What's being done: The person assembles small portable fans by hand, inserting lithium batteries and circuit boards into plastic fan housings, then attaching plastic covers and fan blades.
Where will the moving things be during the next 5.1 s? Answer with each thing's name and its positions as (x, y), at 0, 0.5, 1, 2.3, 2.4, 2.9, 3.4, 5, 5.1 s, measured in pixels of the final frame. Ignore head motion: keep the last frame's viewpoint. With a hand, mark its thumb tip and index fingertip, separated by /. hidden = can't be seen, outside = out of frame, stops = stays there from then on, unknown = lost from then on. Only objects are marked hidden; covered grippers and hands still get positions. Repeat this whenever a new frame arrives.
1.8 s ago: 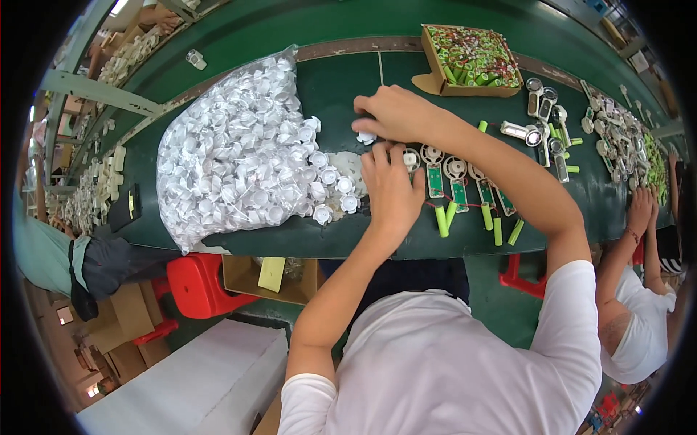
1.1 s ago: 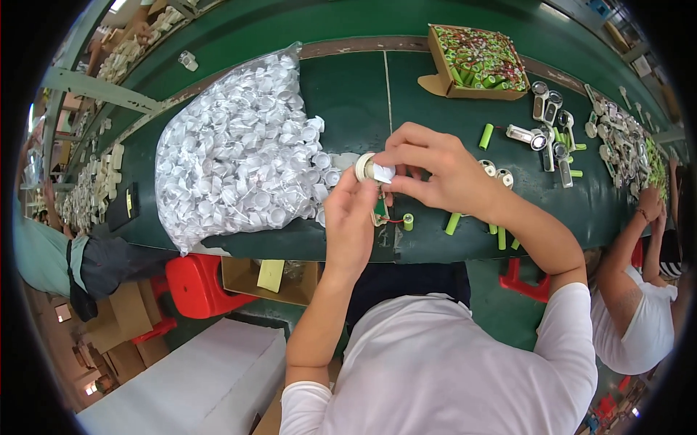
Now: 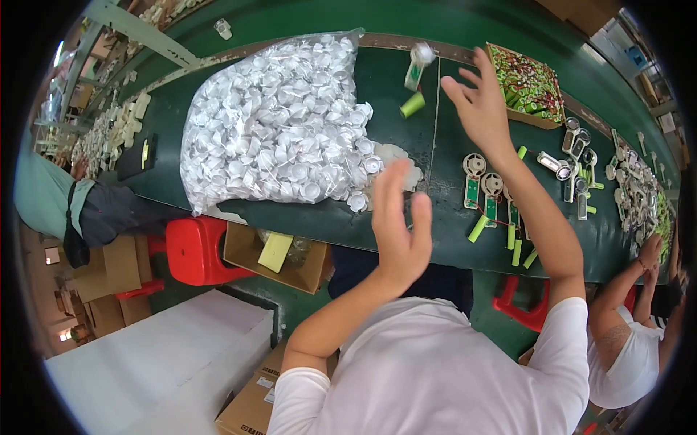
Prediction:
fan housing with green battery: (473, 179) (473, 179) (471, 173) (407, 165) (402, 166) (414, 137) hidden hidden hidden
fan housing with green battery: (491, 197) (491, 197) (491, 197) (491, 197) (491, 197) (491, 197) (491, 197) (453, 178) (449, 173)
white fan blade: hidden (393, 138) (428, 129) (424, 166) (422, 167) (427, 115) hidden hidden hidden
white fan blade: hidden hidden hidden hidden hidden hidden (375, 110) (461, 182) (460, 178)
left hand: (423, 193)/(415, 176) (470, 218)/(463, 193) (467, 181)/(457, 159) (433, 177)/(417, 152) (432, 181)/(416, 158) (439, 160)/(409, 133) (488, 225)/(484, 194) (465, 187)/(452, 149) (464, 188)/(449, 155)
right hand: (436, 88)/(449, 63) (394, 142)/(401, 139) (427, 142)/(425, 122) (428, 180)/(424, 154) (432, 188)/(421, 158) (439, 116)/(438, 101) (379, 119)/(373, 104) (461, 195)/(465, 169) (470, 202)/(467, 159)

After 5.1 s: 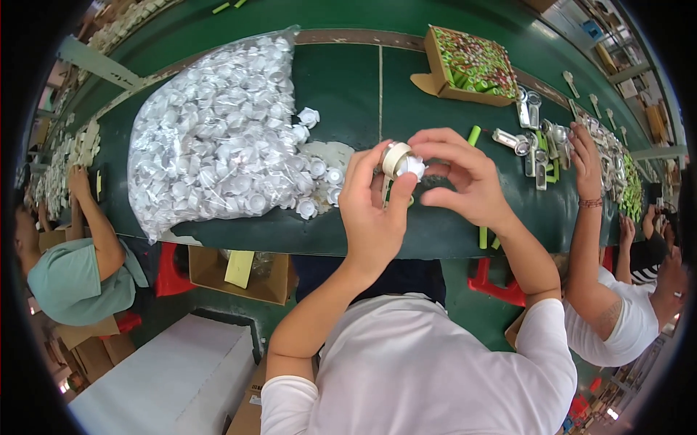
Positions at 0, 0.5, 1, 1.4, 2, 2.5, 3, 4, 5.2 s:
fan housing with green battery: (393, 164) (380, 123) hidden hidden hidden hidden hidden hidden hidden
fan housing with green battery: (483, 188) (483, 188) (483, 188) (477, 197) (369, 174) (363, 163) (364, 141) hidden hidden
fan housing with green battery: hidden hidden (493, 184) (493, 184) (493, 184) (493, 184) (493, 184) (493, 184) (434, 168)
white fan blade: (411, 167) (392, 112) hidden hidden hidden hidden hidden hidden hidden
white fan blade: (309, 117) (309, 117) (320, 111) (380, 126) (384, 157) (384, 165) (373, 127) hidden hidden
white fan blade: hidden hidden hidden hidden hidden hidden hidden (542, 169) (464, 166)
left hand: (416, 177)/(396, 145) (371, 155)/(355, 139) (445, 200)/(437, 169) (456, 191)/(468, 165) (354, 161)/(367, 139) (399, 173)/(384, 151) (386, 175)/(362, 153) (480, 197)/(483, 169) (432, 188)/(424, 161)
right hand: (424, 191)/(416, 146) (394, 112)/(394, 100) (316, 127)/(321, 114) (378, 134)/(379, 119) (389, 176)/(388, 147) (400, 179)/(391, 135) (387, 126)/(383, 112) (512, 182)/(516, 162) (438, 184)/(434, 144)

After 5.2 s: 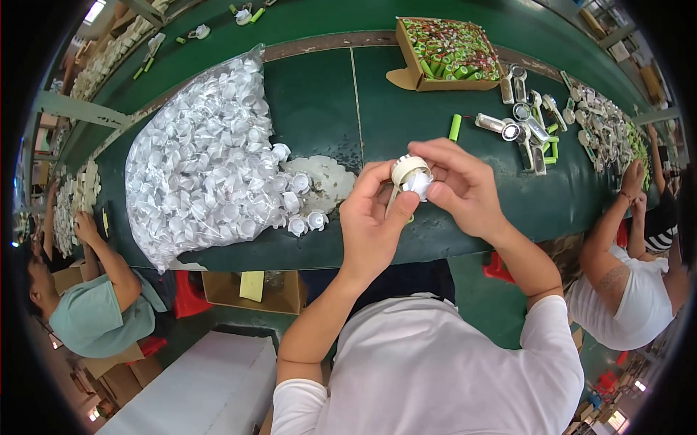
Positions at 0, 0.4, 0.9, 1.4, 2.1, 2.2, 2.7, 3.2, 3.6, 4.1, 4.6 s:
fan housing with green battery: (407, 176) (384, 173) (356, 4) (233, 2) stops
fan housing with green battery: (498, 126) (498, 126) (498, 126) (498, 126) (369, 157) (337, 162) (316, 201) (362, 264) (325, 263) (329, 238) (339, 202)
fan housing with green battery: (506, 85) (506, 85) (506, 85) (506, 85) (483, 101) (455, 108) (359, 97) stops
fan housing with green battery: (519, 84) (519, 84) (519, 84) (506, 96) (483, 119) (461, 125) (384, 76) stops
fan housing with green battery: hidden hidden hidden hidden hidden (468, 141) (409, 97) stops
fan housing with green battery: hidden hidden hidden hidden (454, 173) (438, 183) (426, 197) (382, 124) (388, 128) stops
fan housing with green battery: hidden hidden hidden hidden (488, 224) (483, 235) (465, 214) (413, 160) (435, 153) stops
fan housing with green battery: hidden hidden hidden hidden (518, 179) (509, 182) (456, 113) stops
white fan blade: (417, 185) (389, 174) outside outside outside outside hidden hidden hidden hidden hidden
white fan blade: hidden hidden hidden hidden hidden hidden hidden (301, 181) (326, 177) (358, 182) (364, 199)
left hand: (416, 193)/(406, 164) (389, 190)/(386, 162) (369, 175)/(320, 142) (478, 166)/(482, 123) (395, 158)/(363, 127) (358, 150)/(334, 130) (335, 191)/(298, 158) (364, 250)/(367, 226) (296, 240)/(326, 221) (303, 219)/(325, 220) (336, 203)/(336, 196)
right hand: (422, 188)/(413, 146) (396, 174)/(386, 158) (394, 33)/(416, 13) (515, 95)/(516, 74) (461, 148)/(475, 126) (444, 159)/(456, 133) (441, 255)/(439, 204) (385, 185)/(375, 152) (333, 189)/(332, 174) (359, 203)/(353, 182) (361, 217)/(348, 195)

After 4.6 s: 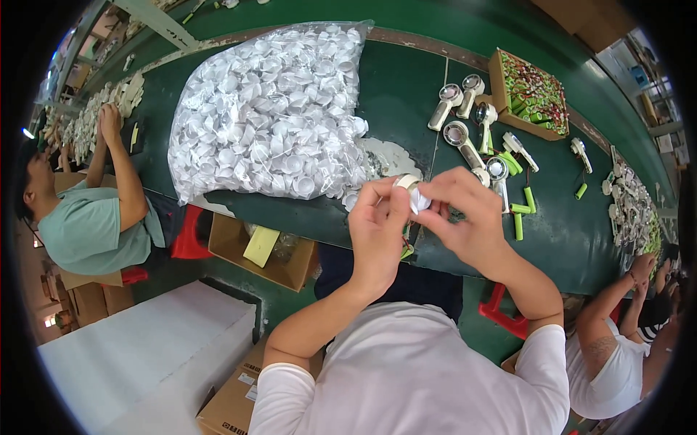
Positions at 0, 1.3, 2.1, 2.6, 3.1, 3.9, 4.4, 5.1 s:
fan housing with green battery: (406, 192) outside stops
fan housing with green battery: (445, 105) (445, 105) (436, 84) (460, 145) (438, 184) (416, 11) outside outside
fan housing with green battery: (469, 95) (469, 95) (469, 95) (469, 95) (469, 95) (469, 95) (465, 83) (453, 116)
white fan blade: (418, 199) hidden outside stops
white fan blade: hidden (359, 141) (468, 160) (464, 160) (435, 201) hidden hidden hidden
white fan blade: hidden hidden hidden hidden hidden (363, 204) (396, 181) (476, 129)
left hand: (405, 192)/(402, 186) (389, 216)/(386, 201) (433, 74)/(429, 59) (439, 158)/(430, 131) (441, 225)/(421, 172) (349, 215)/(348, 200) (473, 80)/(459, 64) (447, 119)/(439, 92)
right hand: (419, 214)/(418, 188) (372, 148)/(368, 137) (465, 178)/(471, 152) (455, 174)/(470, 149) (435, 214)/(433, 155) (370, 223)/(368, 202) (407, 217)/(414, 203) (475, 152)/(491, 114)

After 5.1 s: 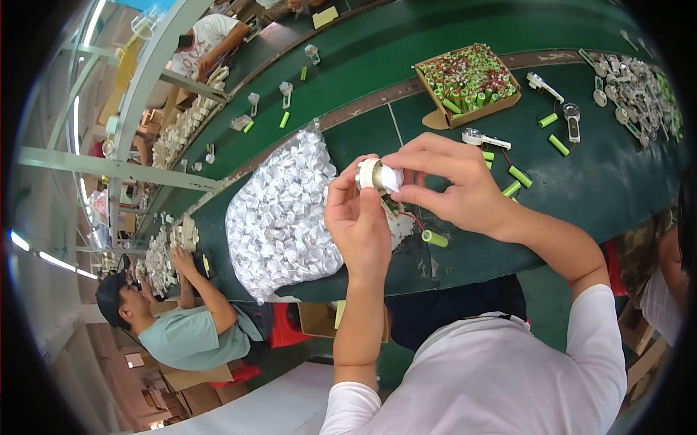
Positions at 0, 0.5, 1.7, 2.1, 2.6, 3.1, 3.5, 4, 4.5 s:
fan housing with green battery: (372, 179) (389, 206) (332, 54) (332, 54) (332, 54) (332, 54) (332, 54) hidden hidden
fan housing with green battery: (433, 142) (433, 142) (433, 142) (435, 150) (375, 179) (379, 197) (385, 199) (392, 208) (395, 146)
white fan blade: (390, 178) (398, 215) hidden hidden hidden hidden hidden hidden hidden
white fan blade: hidden hidden (399, 226) (429, 230) (416, 179) (393, 200) (396, 200) (397, 212) (395, 136)
left hand: (365, 187)/(356, 168) (402, 226)/(383, 196) (390, 259)/(384, 248) (427, 140)/(409, 136) (372, 185)/(355, 157) (388, 207)/(382, 178) (409, 215)/(401, 181) (423, 213)/(408, 185) (421, 222)/(385, 203)
right hand: (405, 193)/(390, 162) (412, 226)/(389, 192) (410, 239)/(405, 223) (431, 247)/(429, 230) (419, 203)/(419, 165) (413, 215)/(408, 191) (418, 213)/(410, 189) (430, 218)/(410, 190) (409, 142)/(415, 112)

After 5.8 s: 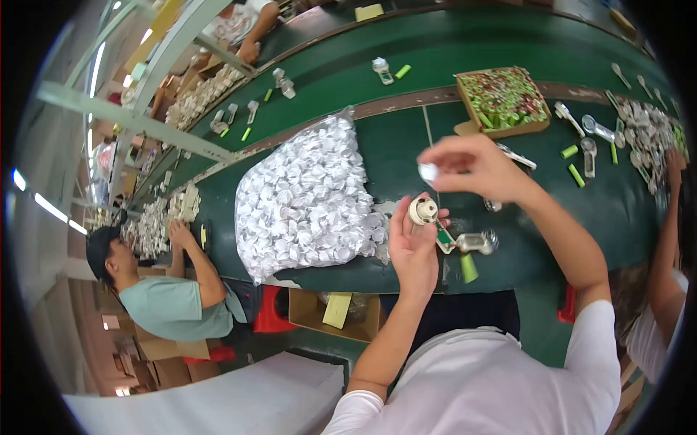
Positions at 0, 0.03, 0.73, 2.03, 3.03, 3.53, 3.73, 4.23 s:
fan housing with green battery: (431, 221) (431, 218) (406, 204) (388, 75) (347, 80) stops
fan housing with green battery: (475, 243) (475, 243) (475, 243) (461, 267) (398, 250) (421, 218) (428, 214) (421, 213)
white fan blade: (428, 171) (434, 178) (389, 212) (388, 69) (345, 75) stops
white fan blade: hidden hidden hidden (397, 250) (430, 194) (434, 211) stops
left hand: (439, 224)/(420, 199) (435, 223)/(418, 197) (431, 209)/(419, 186) (448, 280)/(447, 260) (394, 245)/(379, 226) (440, 227)/(426, 197) (448, 229)/(433, 194) (447, 221)/(433, 193)
right hand: (431, 188)/(419, 169) (439, 194)/(427, 173) (438, 217)/(421, 190) (414, 117)/(416, 102) (431, 208)/(426, 188) (439, 227)/(432, 206) (446, 227)/(440, 209) (453, 228)/(435, 209)

